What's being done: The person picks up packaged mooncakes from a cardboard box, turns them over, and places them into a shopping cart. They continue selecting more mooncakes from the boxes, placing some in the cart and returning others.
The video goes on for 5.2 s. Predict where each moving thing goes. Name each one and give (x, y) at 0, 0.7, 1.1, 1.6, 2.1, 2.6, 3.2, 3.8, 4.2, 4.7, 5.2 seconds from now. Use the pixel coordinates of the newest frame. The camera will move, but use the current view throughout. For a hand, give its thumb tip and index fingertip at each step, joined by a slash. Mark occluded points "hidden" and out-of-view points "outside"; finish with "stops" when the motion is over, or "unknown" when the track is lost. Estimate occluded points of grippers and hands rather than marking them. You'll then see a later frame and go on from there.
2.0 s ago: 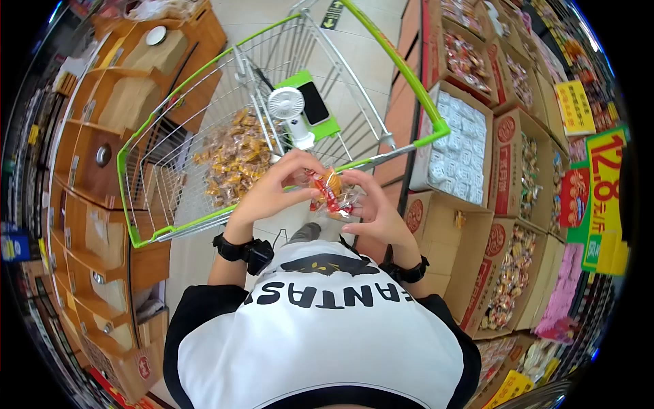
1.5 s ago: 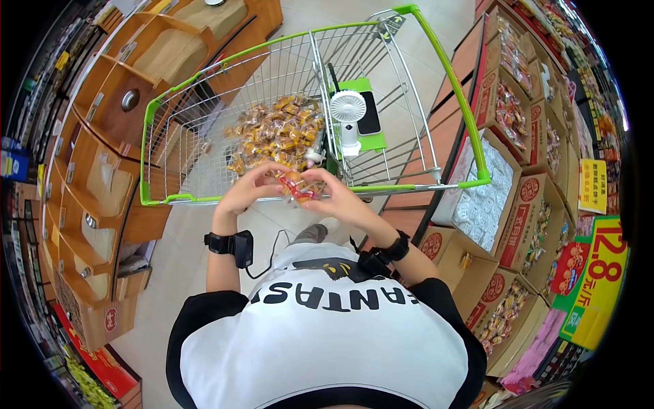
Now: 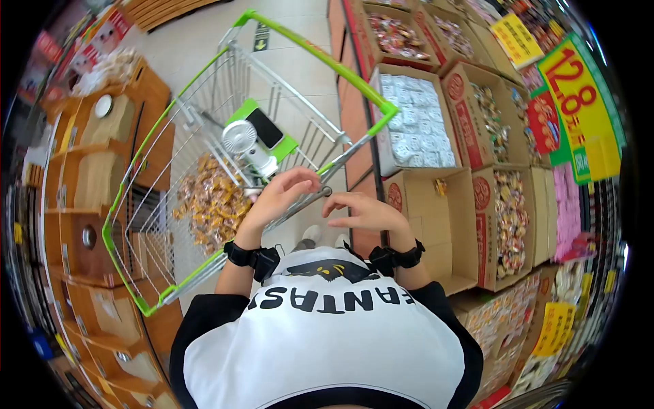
left hand: (309, 181)/(318, 179) (420, 198)/(417, 202) (456, 217)/(450, 221) (483, 229)/(486, 228) (505, 226)/(509, 224) (512, 227)/(519, 224) (499, 232)/(508, 230) (502, 231)/(513, 228) stops
right hand: (332, 223)/(326, 213) (430, 233)/(428, 224) (472, 254)/(471, 248) (507, 261)/(509, 257) (511, 251)/(515, 249) (506, 245)/(511, 244) (503, 242)/(509, 238) (505, 242)/(512, 242) (510, 244)/(514, 253) (506, 246)/(516, 241) (499, 242)/(504, 238)

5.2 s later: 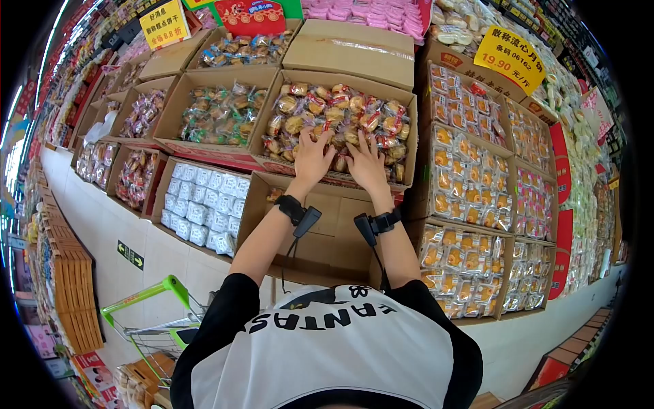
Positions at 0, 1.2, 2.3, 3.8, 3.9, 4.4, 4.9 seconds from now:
mooncake in clear and red wrapper: (321, 132) (329, 138) (251, 210) (178, 339) (179, 350) (210, 402) (246, 407)
mooncake in clear and red wrapper: (358, 138) (362, 143) (302, 197) (193, 336) (193, 347) (215, 393) (242, 396)
left hand: (331, 146)/(331, 131) (329, 150)/(324, 123) (249, 210)/(240, 191) (203, 347)/(172, 329) (204, 356)/(173, 342) (222, 400)/(206, 396) (237, 405)/(235, 399)
right hand: (349, 155)/(350, 142) (351, 148)/(371, 145) (303, 205)/(308, 177) (198, 339)/(188, 322) (198, 349)/(186, 334) (218, 392)/(211, 384) (239, 397)/(242, 389)

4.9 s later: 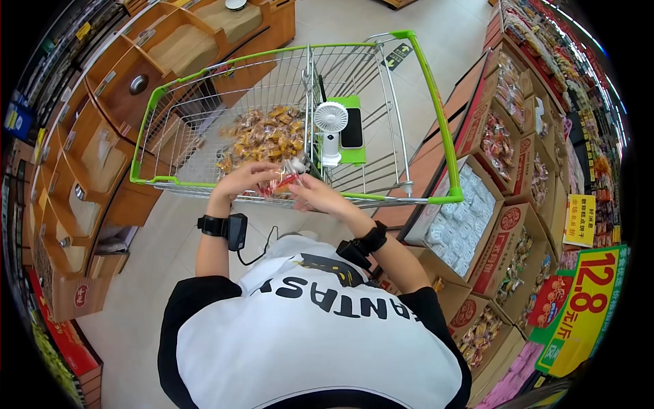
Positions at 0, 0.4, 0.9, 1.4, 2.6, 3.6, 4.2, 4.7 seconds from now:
left hand: (275, 170)/(280, 165) (242, 135)/(239, 132) (265, 107)/(271, 104) (400, 168)/(406, 170) (461, 293)/(459, 298) (465, 340)/(466, 342) (456, 351)/(459, 353) (452, 349)/(456, 352)
right hand: (289, 183)/(291, 184) (290, 181)/(287, 167) (328, 205)/(319, 205) (391, 231)/(382, 223) (440, 314)/(437, 304) (445, 373)/(445, 370) (452, 360)/(454, 362) (452, 359)/(454, 357)

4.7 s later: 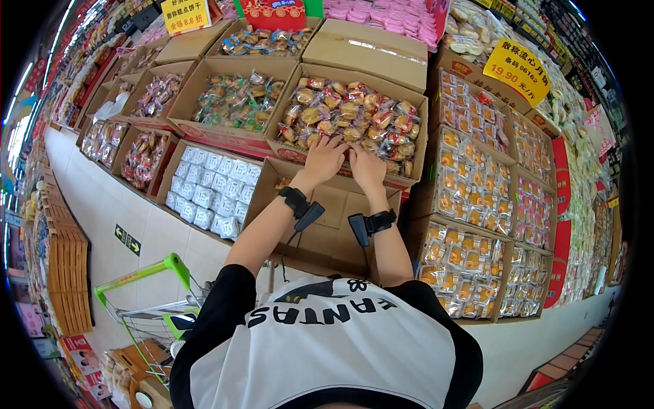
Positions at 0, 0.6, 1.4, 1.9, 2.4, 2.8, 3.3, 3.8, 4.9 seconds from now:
mooncake in clear and red wrapper: hidden hidden (326, 129) (326, 129) (325, 130) (323, 129) (305, 147) (266, 188) (205, 262)
mooncake in clear and red wrapper: hidden hidden hidden hidden hidden (362, 144) (366, 141) (332, 150) (242, 237)
left hand: (340, 153)/(345, 142) (341, 154)/(343, 146) (340, 151)/(340, 136) (339, 151)/(336, 136) (341, 147)/(335, 133) (336, 146)/(331, 136) (301, 153)/(291, 146) (263, 197)/(246, 189) (207, 273)/(187, 270)
right hand: (353, 148)/(353, 143) (351, 148)/(351, 146) (349, 151)/(355, 149) (354, 151)/(361, 143) (356, 149)/(367, 146) (359, 147)/(364, 146) (367, 142)/(371, 146) (352, 153)/(350, 155) (254, 219)/(255, 221)

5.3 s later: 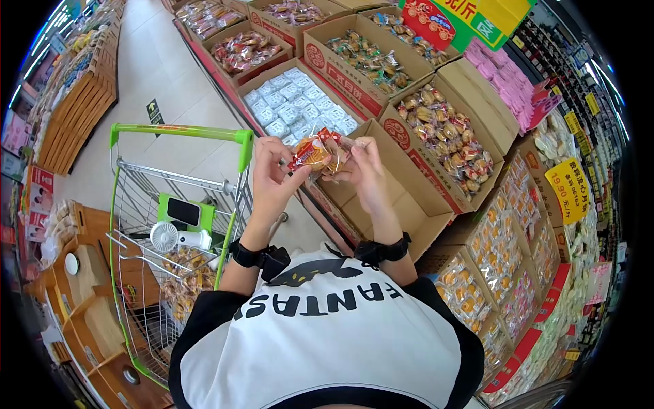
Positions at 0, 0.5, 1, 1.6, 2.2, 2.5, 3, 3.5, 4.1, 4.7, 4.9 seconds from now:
mooncake in clear and red wrapper: (309, 154) (288, 164) (270, 180) (201, 249) (198, 319) (183, 327) hidden hidden hidden hidden hidden
mooncake in clear and red wrapper: (335, 156) (308, 158) (279, 178) (207, 250) (204, 316) (184, 326) hidden hidden hidden hidden hidden
left hand: (310, 167)/(290, 155) (291, 178)/(272, 172) (273, 195)/(256, 193) (211, 267)/(194, 239) (204, 324)/(198, 313) (180, 330)/(175, 324) (176, 320)/(178, 315) (182, 277)/(187, 277) (217, 255)/(219, 254) (231, 245)/(232, 244) (233, 246)/(233, 245)
right hand: (357, 142)/(353, 145) (327, 150)/(326, 144) (274, 198)/(289, 154) (215, 264)/(198, 225) (202, 316)/(188, 302) (182, 322)/(166, 303) (227, 302)/(223, 297) (233, 287)/(235, 282) (247, 257)/(245, 251) (269, 244)/(268, 235) (273, 241)/(273, 232)

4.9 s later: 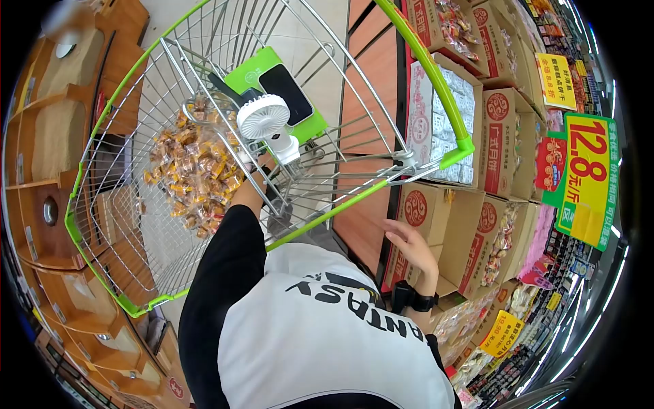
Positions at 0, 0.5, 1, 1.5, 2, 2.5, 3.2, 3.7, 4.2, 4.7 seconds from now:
left hand: (272, 154)/(272, 152) (271, 155)/(271, 154) (272, 154)/(272, 153) (257, 156)/(262, 154) (197, 205)/(201, 193) (185, 222)/(188, 205) (183, 201)/(183, 188) (277, 258)/(281, 252) (329, 269)/(345, 253) (395, 307)/(398, 301)
right hand: (388, 233)/(386, 220) (391, 238)/(389, 225) (393, 243)/(392, 230) (387, 233)/(383, 216) (380, 228)/(373, 212) (382, 229)/(374, 212) (384, 230)/(376, 213) (394, 232)/(392, 215) (405, 264)/(409, 249) (426, 318)/(429, 306)

